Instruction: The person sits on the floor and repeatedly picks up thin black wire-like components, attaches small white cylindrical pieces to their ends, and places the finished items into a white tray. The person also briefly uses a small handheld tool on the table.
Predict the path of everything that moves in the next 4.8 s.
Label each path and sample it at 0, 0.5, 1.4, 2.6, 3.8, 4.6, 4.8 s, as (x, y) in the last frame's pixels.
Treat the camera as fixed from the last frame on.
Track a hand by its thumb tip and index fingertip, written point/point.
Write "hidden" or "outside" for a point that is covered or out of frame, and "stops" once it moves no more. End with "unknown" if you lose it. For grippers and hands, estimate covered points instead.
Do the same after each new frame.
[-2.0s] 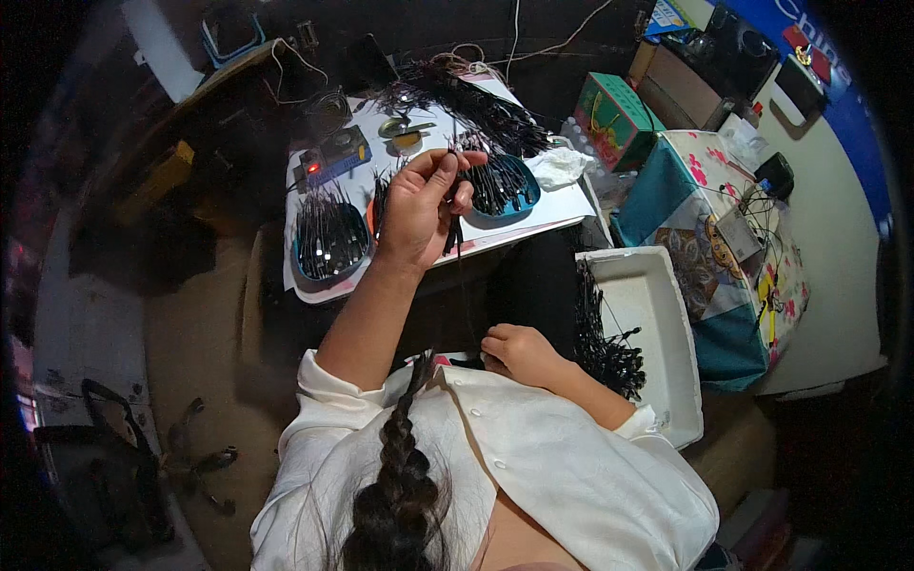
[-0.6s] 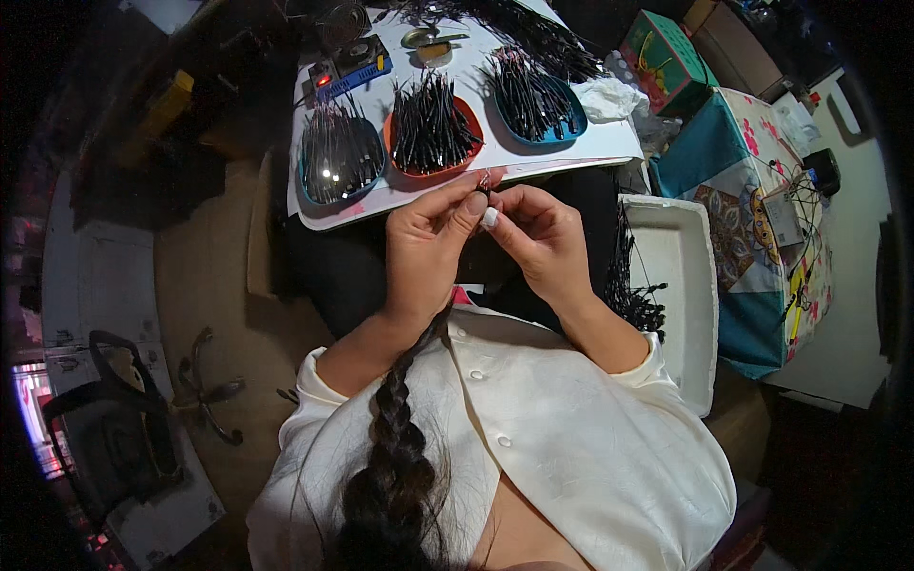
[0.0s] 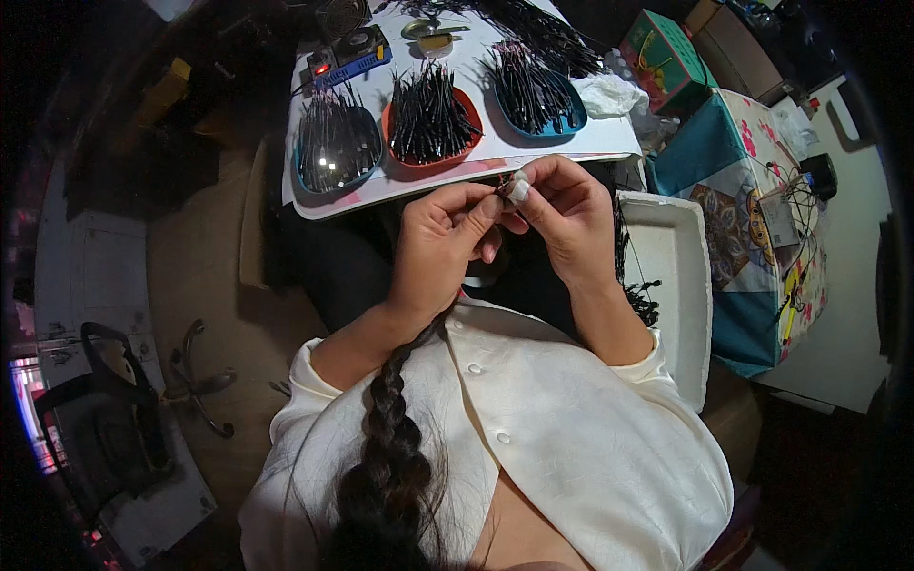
black cable bundle: (498, 194) (493, 191) (510, 224) (519, 239) (500, 248) (519, 258) (524, 253)
left hand: (495, 197)/(513, 199) (490, 197)/(506, 199) (503, 226)/(520, 227) (515, 237)/(527, 245) (498, 249)/(506, 259) (512, 264)/(516, 267) (505, 265)/(509, 248)
right hand: (520, 188)/(513, 180) (510, 196)/(506, 183) (540, 209)/(519, 197) (530, 223)/(522, 222) (599, 186)/(589, 189) (543, 257)/(542, 244) (537, 249)/(536, 255)

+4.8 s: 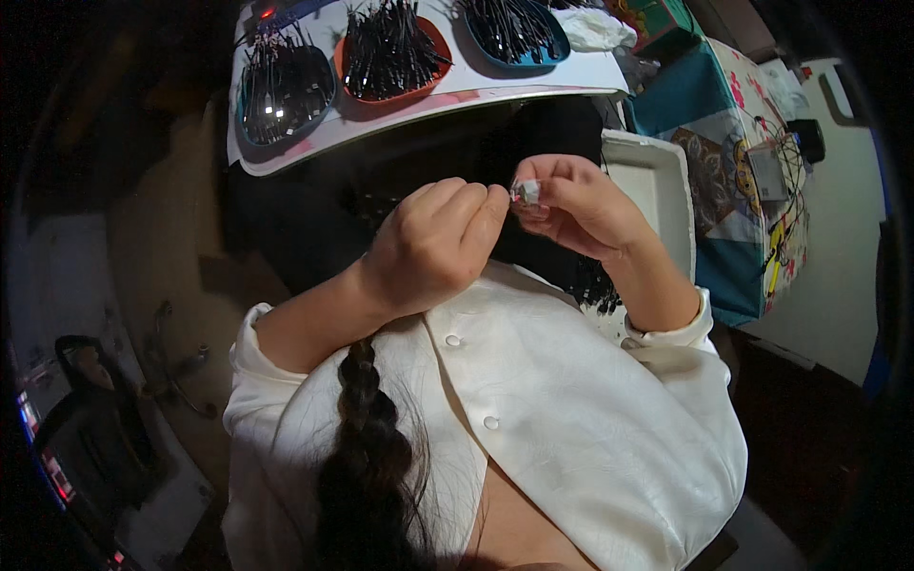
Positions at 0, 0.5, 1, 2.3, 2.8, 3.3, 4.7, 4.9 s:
black cable bundle: (510, 196) (502, 199) (495, 214) (471, 213) (501, 233) (487, 246) (495, 242) (489, 237)
left hand: (488, 209)/(493, 190) (491, 215)/(492, 203) (485, 224)/(496, 223) (455, 211)/(479, 211) (482, 235)/(496, 226) (471, 246)/(495, 245) (484, 242)/(502, 239) (473, 234)/(496, 235)
right hand: (525, 190)/(524, 197) (521, 209)/(523, 187) (525, 228)/(524, 201) (521, 206)/(523, 172) (513, 221)/(514, 228) (517, 265)/(515, 240) (525, 242)/(523, 232) (522, 234)/(525, 216)

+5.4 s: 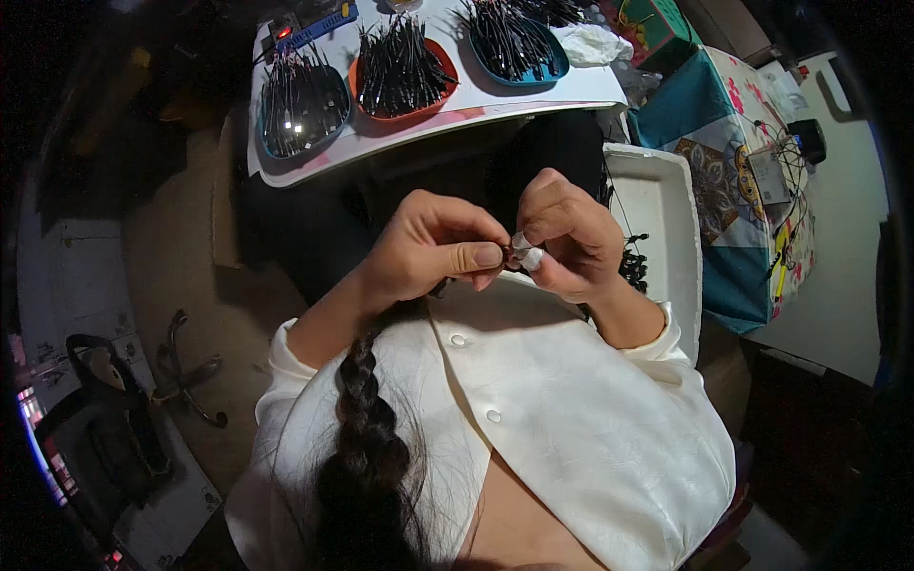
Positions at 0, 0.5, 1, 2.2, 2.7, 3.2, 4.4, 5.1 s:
black cable bundle: (507, 256) (503, 238) (482, 157) (377, 4) (379, 3) (383, 3) (297, 15) (299, 19)
left hand: (494, 255)/(509, 253) (488, 246)/(504, 234) (475, 163)/(480, 158) (376, 5)/(378, 2) (371, 1)/(373, 2) outside/(375, 2) (296, 13)/(292, 11) (299, 14)/(298, 12)
right hand: (520, 258)/(528, 243) (511, 247)/(520, 229) (493, 165)/(497, 147) (465, 162)/(448, 147) (462, 171)/(457, 163) (465, 173)/(464, 170) (460, 182)/(463, 172) (463, 183)/(467, 174)

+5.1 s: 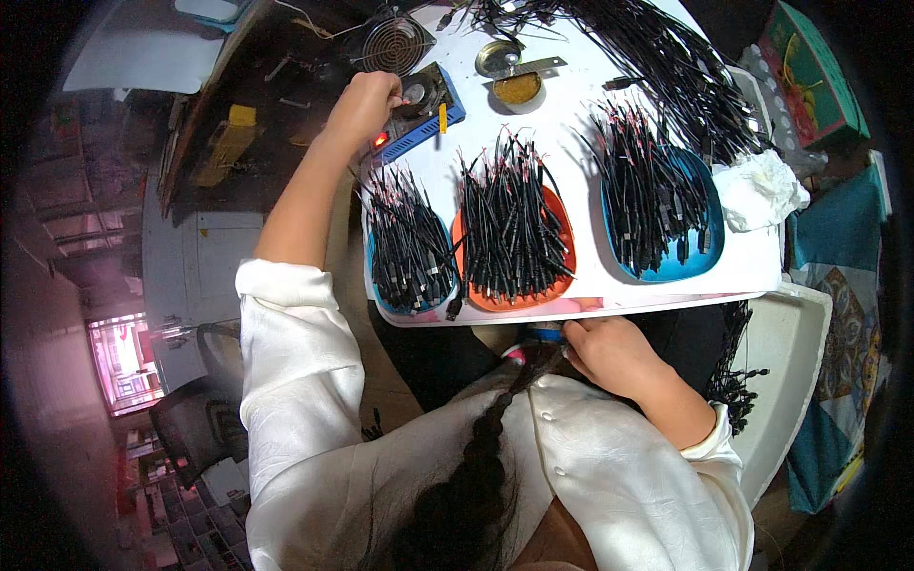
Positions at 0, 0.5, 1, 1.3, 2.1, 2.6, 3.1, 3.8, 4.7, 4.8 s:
black cable bundle: (398, 104) (399, 101) hidden hidden (746, 298) (748, 315) hidden hidden hidden hidden
black cable bundle: hidden hidden hidden hidden hidden hidden hidden (446, 257) (395, 236) (401, 249)
left hand: (396, 99)/(395, 94) (396, 97)/(391, 92) (91, 361)/(74, 325) outside (561, 371)/(572, 361) (564, 361)/(575, 353) (516, 356)/(529, 345) (420, 214)/(407, 213) (385, 239)/(383, 226) (394, 249)/(400, 235)
right hand: (573, 352)/(581, 339) (573, 345)/(579, 330) (556, 382)/(556, 364) outside/(586, 557) (740, 317)/(747, 315) (739, 328)/(741, 334) (733, 319)/(739, 324) (486, 255)/(474, 242) (412, 235)/(421, 224) (413, 261)/(418, 249)

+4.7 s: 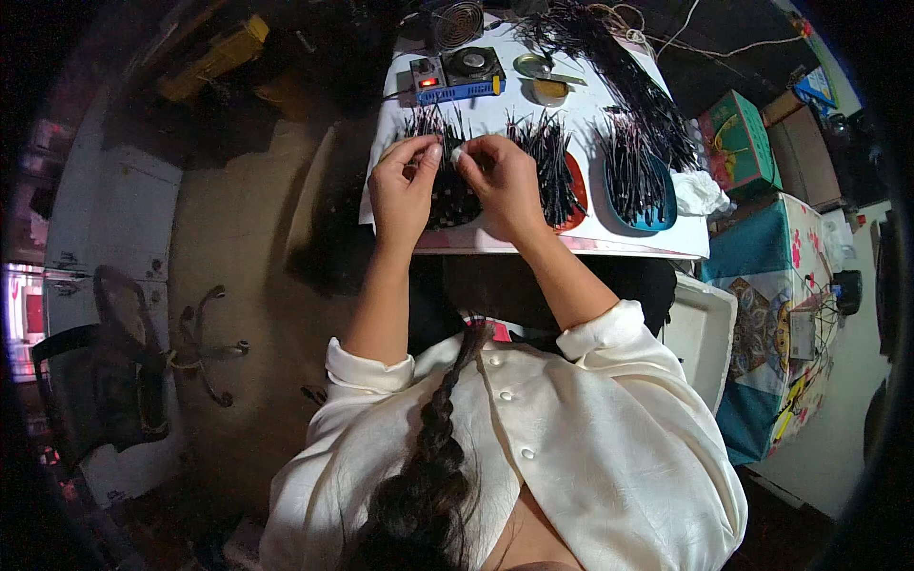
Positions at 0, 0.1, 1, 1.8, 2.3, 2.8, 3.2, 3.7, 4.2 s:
black cable bundle: (441, 151) (453, 160) (474, 193) (558, 251) (586, 272) (587, 275) (587, 268) (579, 260) (568, 238)
left hand: (436, 149)/(434, 139) (454, 155)/(456, 148) (461, 188)/(472, 185) (562, 242)/(571, 224) (573, 270)/(587, 265) (575, 278)/(587, 268) (575, 274)/(590, 262) (574, 266)/(582, 253) (566, 240)/(573, 236)
right hand: (459, 155)/(465, 150) (458, 174)/(465, 166) (548, 132)/(556, 127) (582, 250)/(584, 232) (604, 270)/(599, 251) (613, 268)/(601, 255) (614, 264)/(602, 254) (605, 239)/(590, 225) (657, 175)/(659, 180)

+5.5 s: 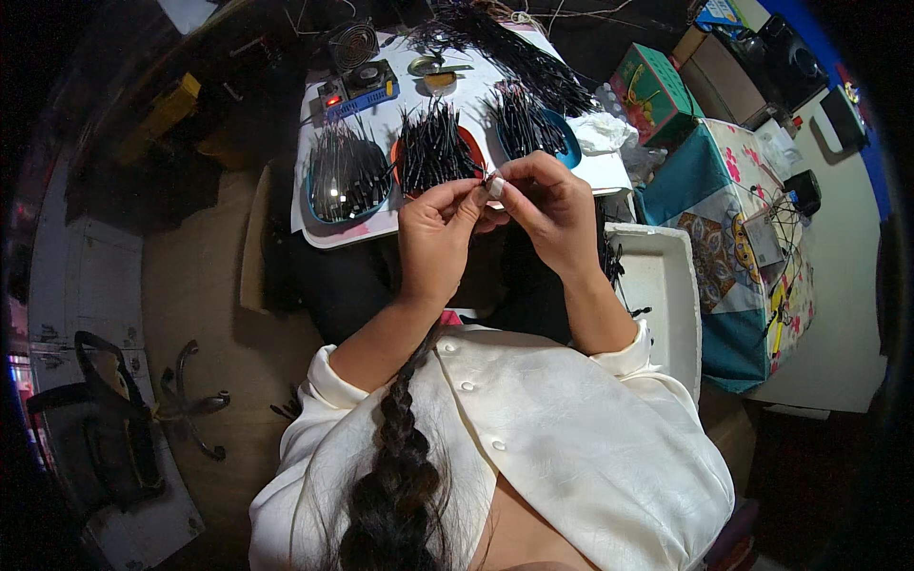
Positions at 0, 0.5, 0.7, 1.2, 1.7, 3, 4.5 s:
black cable bundle: (481, 187) (495, 199) (493, 202) (489, 220) (452, 199) (435, 179) (441, 231)
long black cable: hidden hidden hidden hidden (580, 91) (500, 254) hidden
left hand: (483, 191)/(491, 182) (484, 201)/(501, 199) (486, 206)/(505, 204) (484, 225)/(494, 226) (450, 201)/(459, 201) (432, 191)/(446, 173) (430, 234)/(450, 224)
right hand: (501, 189)/(502, 182) (512, 190)/(503, 181) (510, 194)/(502, 184) (510, 190)/(493, 193) (586, 89)/(584, 87) (475, 197)/(473, 115) (469, 216)/(453, 197)

